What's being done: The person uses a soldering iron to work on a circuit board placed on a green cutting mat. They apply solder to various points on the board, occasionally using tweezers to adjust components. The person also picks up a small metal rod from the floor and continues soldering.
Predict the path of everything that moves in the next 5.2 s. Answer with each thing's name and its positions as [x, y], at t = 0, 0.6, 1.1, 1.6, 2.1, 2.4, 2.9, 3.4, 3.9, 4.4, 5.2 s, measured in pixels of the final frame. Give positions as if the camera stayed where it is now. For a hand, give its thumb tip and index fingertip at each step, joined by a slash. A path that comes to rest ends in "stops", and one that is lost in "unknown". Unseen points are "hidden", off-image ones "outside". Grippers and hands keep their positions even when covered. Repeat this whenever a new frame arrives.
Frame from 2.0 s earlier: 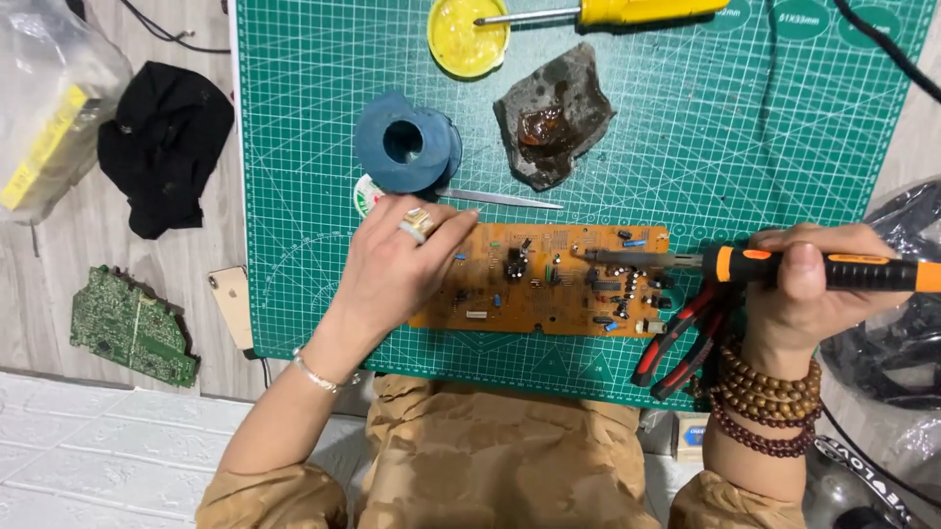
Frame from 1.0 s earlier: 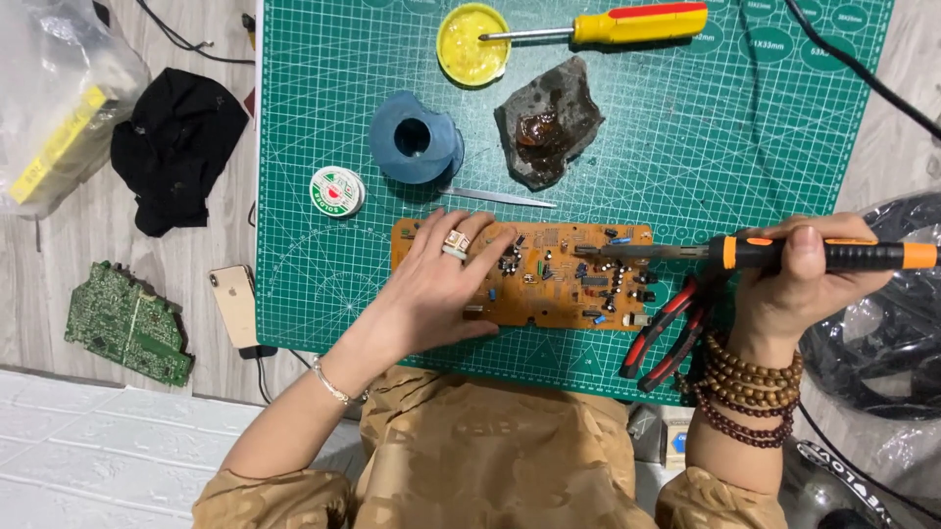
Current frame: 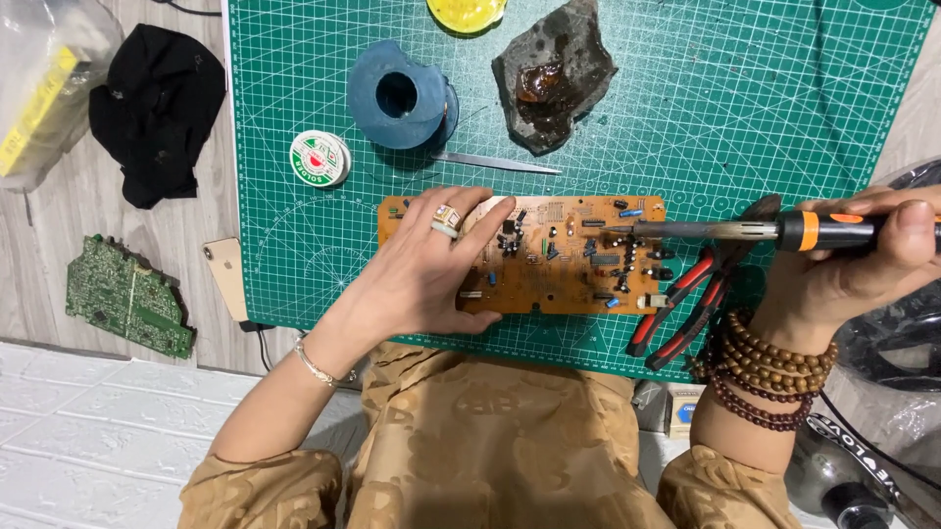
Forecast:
black and orange soldering iron: [828, 231] [772, 235] [765, 229] stops
left hand: [494, 321]/[505, 204] [499, 311]/[511, 200] [502, 302]/[514, 198] stops
right hand: [914, 211]/[854, 219] [833, 206]/[803, 214] [824, 201]/[792, 209] [820, 193]/[793, 207] [821, 191]/[795, 214] [815, 194]/[790, 209] [814, 196]/[792, 211] [818, 199]/[794, 216] [814, 197]/[794, 212] [826, 201]/[797, 212] [821, 193]/[793, 206]

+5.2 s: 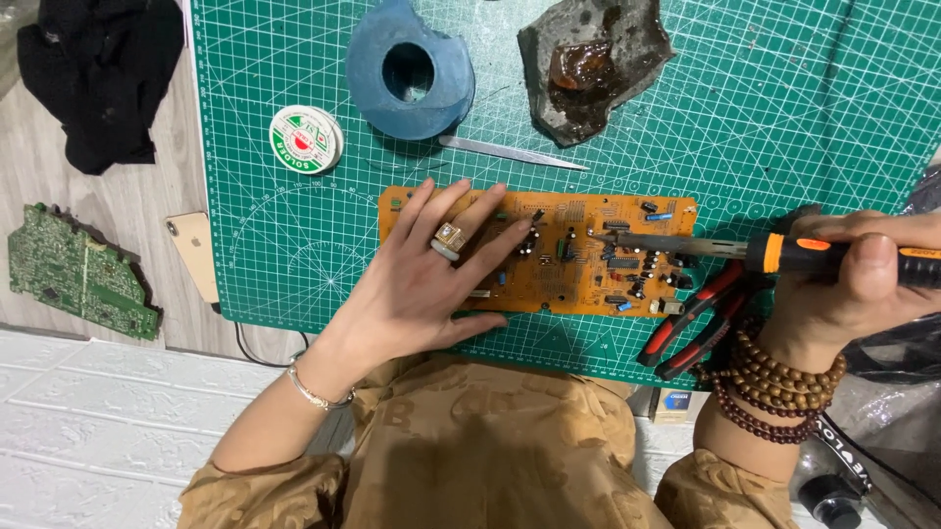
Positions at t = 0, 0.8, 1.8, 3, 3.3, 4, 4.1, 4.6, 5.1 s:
black and orange soldering iron: [798, 254] [798, 253] [801, 255] [806, 251] [809, 248] [827, 245] [825, 243] [846, 224] [851, 226]
left hand: [508, 323]/[526, 225] [507, 312]/[509, 219] [486, 312]/[472, 225] [448, 260]/[439, 209] [461, 256]/[442, 194] [461, 230]/[443, 170] [461, 230]/[443, 170] [470, 227]/[458, 172] [467, 243]/[456, 185]
right hand: [869, 234]/[828, 237] [870, 233]/[832, 233] [871, 231]/[850, 244] [879, 218]/[832, 234] [889, 217]/[838, 229] [916, 231]/[855, 232] [915, 234]/[856, 228] [925, 189]/[885, 197] [933, 188]/[864, 206]

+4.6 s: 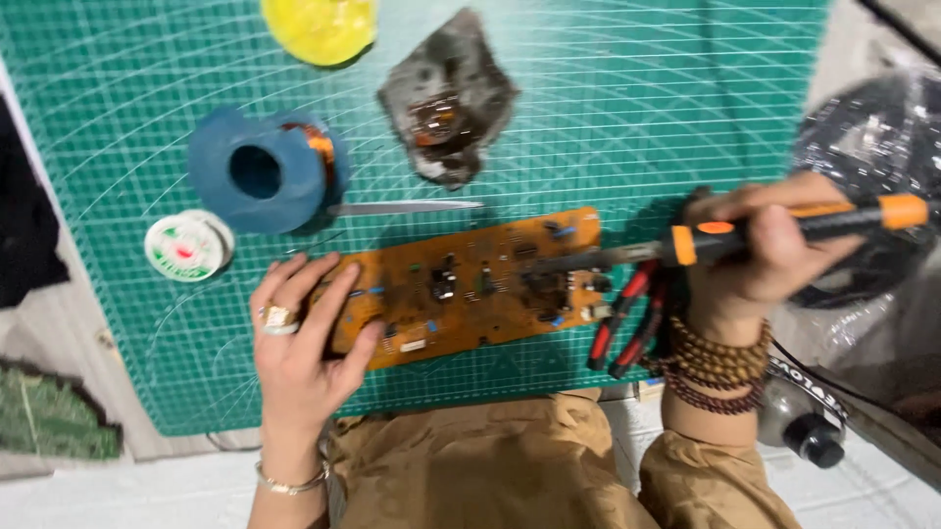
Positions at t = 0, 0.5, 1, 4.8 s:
black and orange soldering iron: [713, 240] [728, 257] [726, 249] [609, 33]
right hand: [764, 201]/[739, 208] [761, 210]/[720, 225] [754, 198]/[709, 219] outside

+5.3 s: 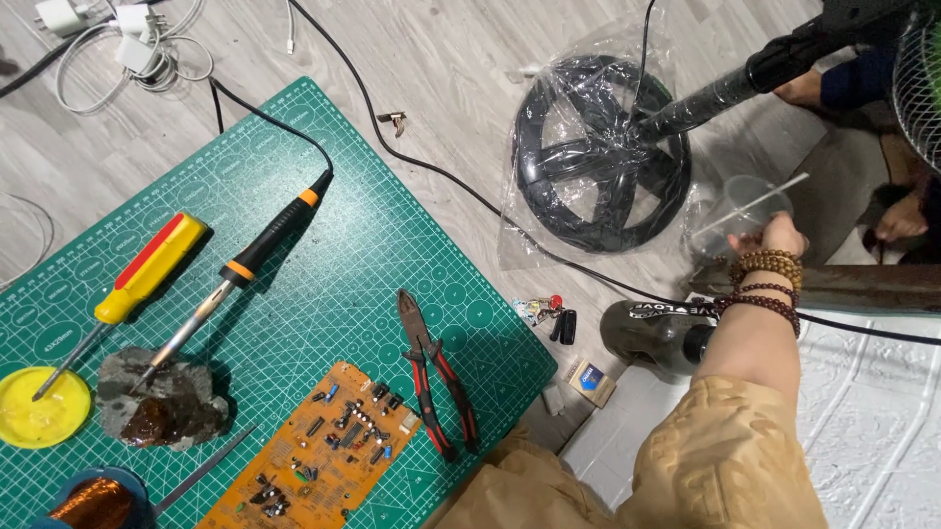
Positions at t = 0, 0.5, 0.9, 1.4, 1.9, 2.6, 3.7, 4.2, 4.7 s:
black and orange soldering iron: [249, 260] [249, 260] [249, 260] [249, 260] [249, 260] [249, 260] [249, 260] [249, 260] [241, 221]
clear plastic cup with straw: [740, 216] [715, 236] [739, 223] [732, 195] [726, 179] [742, 224] hidden hidden hidden
right hand: [767, 222]/[766, 227] [755, 243]/[751, 250] [773, 231]/[748, 234] [757, 207]/[739, 207] [750, 184]/[752, 217] [595, 117]/[594, 124] [467, 241]/[464, 250] [270, 245]/[271, 270] [232, 197]/[254, 217]

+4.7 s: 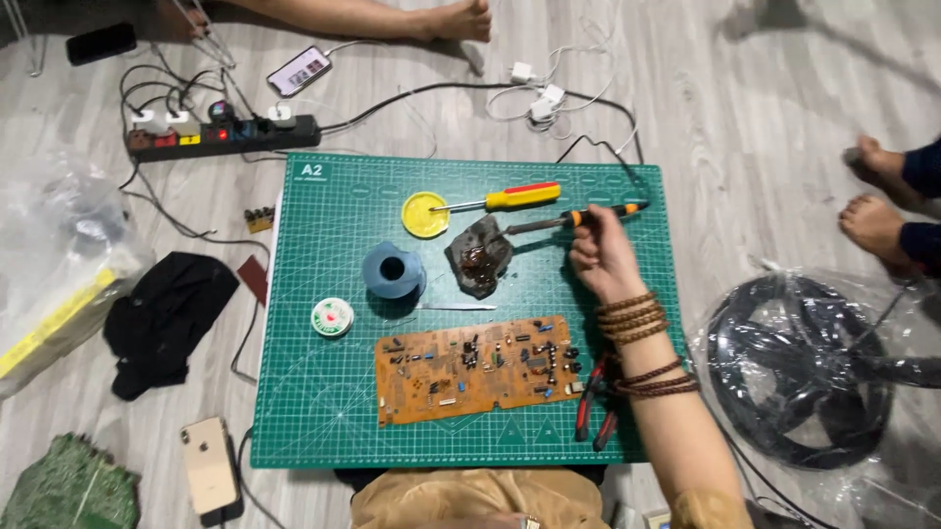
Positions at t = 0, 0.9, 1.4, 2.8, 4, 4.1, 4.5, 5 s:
black and orange soldering iron: [579, 217] [654, 305] [654, 306] [650, 348] [676, 348] [673, 344] [677, 335] [675, 331]
small white solder spool with green label: [332, 316] [307, 353] [336, 341] stops
right hand: [590, 203]/[584, 221] [666, 281]/[652, 302] [669, 281]/[650, 300] [674, 321]/[654, 339] [694, 345]/[671, 333] [690, 343]/[666, 329] [694, 340]/[670, 323] [690, 331]/[668, 318]

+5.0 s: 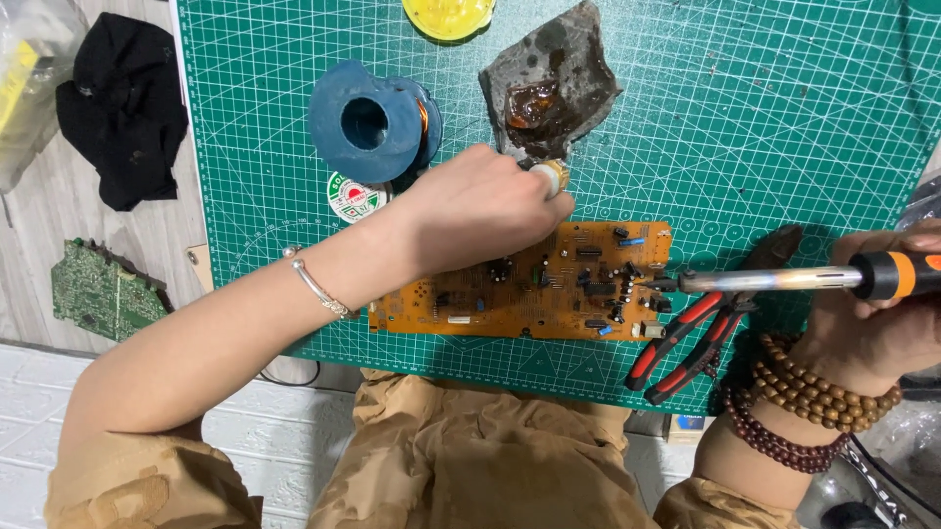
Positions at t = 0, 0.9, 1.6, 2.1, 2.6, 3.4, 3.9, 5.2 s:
black and orange soldering iron: [909, 275] [907, 274] [787, 264] [789, 263] [792, 261] [787, 262] [790, 265] [793, 269]
left hand: [530, 191]/[509, 217] [559, 234]/[542, 233] [510, 234]/[508, 221] [513, 223]/[501, 214] [517, 221]/[497, 217] stops
right hand: outside/[903, 245] outside/[899, 243] [853, 236]/[811, 240] [852, 232]/[811, 247] [859, 229]/[807, 244] [858, 237]/[820, 236] [856, 235]/[828, 238] [858, 237]/[810, 257]

